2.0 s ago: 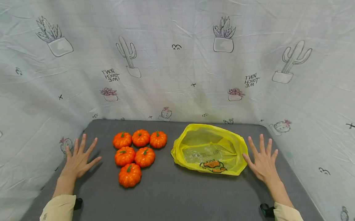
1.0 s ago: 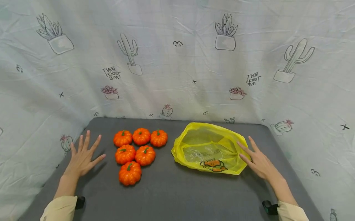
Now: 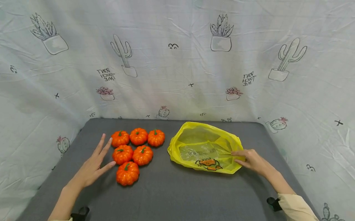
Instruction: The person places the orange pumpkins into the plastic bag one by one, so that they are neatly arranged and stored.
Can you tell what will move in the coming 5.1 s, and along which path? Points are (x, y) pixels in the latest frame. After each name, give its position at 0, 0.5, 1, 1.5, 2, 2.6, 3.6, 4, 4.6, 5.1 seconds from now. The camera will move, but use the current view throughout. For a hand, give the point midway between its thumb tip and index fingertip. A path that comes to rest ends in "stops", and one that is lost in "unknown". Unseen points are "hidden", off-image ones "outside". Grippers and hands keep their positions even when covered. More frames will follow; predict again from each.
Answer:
small orange pumpkin: (128, 174) (128, 174) (128, 174) (128, 174) (128, 174) (129, 175) (134, 174) (144, 169) (159, 164) (169, 164)
left hand: (110, 152) (129, 170) (129, 172) (121, 172) (117, 172) (128, 173) (134, 175) (144, 170) (160, 166) (170, 165)
right hand: (232, 159) (231, 164) (231, 166) (232, 166) (231, 165) (231, 166) (233, 170) stops

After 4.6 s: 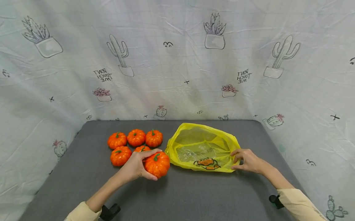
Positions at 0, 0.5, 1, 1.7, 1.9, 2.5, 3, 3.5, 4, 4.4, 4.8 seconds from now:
small orange pumpkin: (157, 165) (167, 164) (180, 163) (199, 159) (202, 159) (210, 148) (211, 144) (211, 140) (213, 140) (217, 142) (220, 143)
left hand: (158, 166) (168, 165) (182, 164) (201, 161) (204, 162) (212, 150) (213, 144) (213, 139) (214, 140) (218, 142) (221, 142)

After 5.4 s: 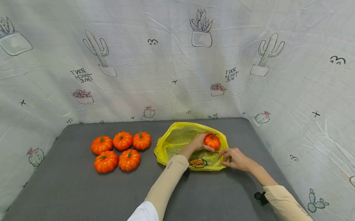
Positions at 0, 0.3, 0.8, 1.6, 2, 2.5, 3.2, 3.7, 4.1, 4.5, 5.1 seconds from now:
left hand: (214, 142) (213, 141) (213, 140) (209, 139) (209, 138) (207, 137) (208, 141) (206, 148) (202, 157) (196, 166) (183, 182)

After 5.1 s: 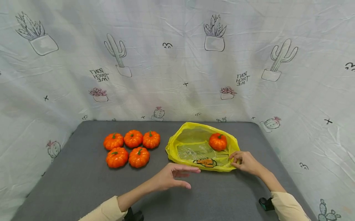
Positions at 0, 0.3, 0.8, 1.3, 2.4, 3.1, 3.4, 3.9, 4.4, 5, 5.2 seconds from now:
left hand: (192, 179) (182, 186) (166, 187) (157, 183) (122, 167) (110, 162) (102, 158) (102, 153) (110, 156) (118, 159) (119, 159)

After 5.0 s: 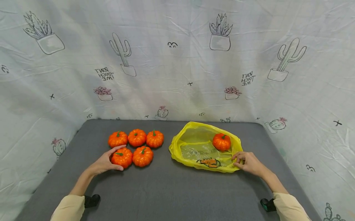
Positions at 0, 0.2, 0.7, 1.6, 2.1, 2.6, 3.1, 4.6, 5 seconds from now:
small orange pumpkin: (121, 158) (122, 158) (122, 158) (113, 152) (130, 150) (152, 146) (169, 147) (217, 158) (219, 158)
left hand: (121, 157) (122, 158) (123, 158) (116, 151) (135, 149) (158, 146) (175, 146) (221, 158) (223, 159)

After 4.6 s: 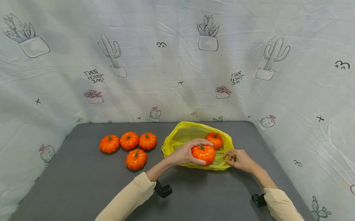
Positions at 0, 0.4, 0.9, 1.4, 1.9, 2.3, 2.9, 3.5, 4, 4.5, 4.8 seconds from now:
small orange pumpkin: (204, 155) (205, 154) (211, 154) (210, 155) (211, 156) (213, 158) stops
left hand: (208, 155) (211, 156) (215, 157) (215, 157) (215, 159) (217, 160) (219, 161) (218, 159) (215, 156) (211, 153) (206, 155)

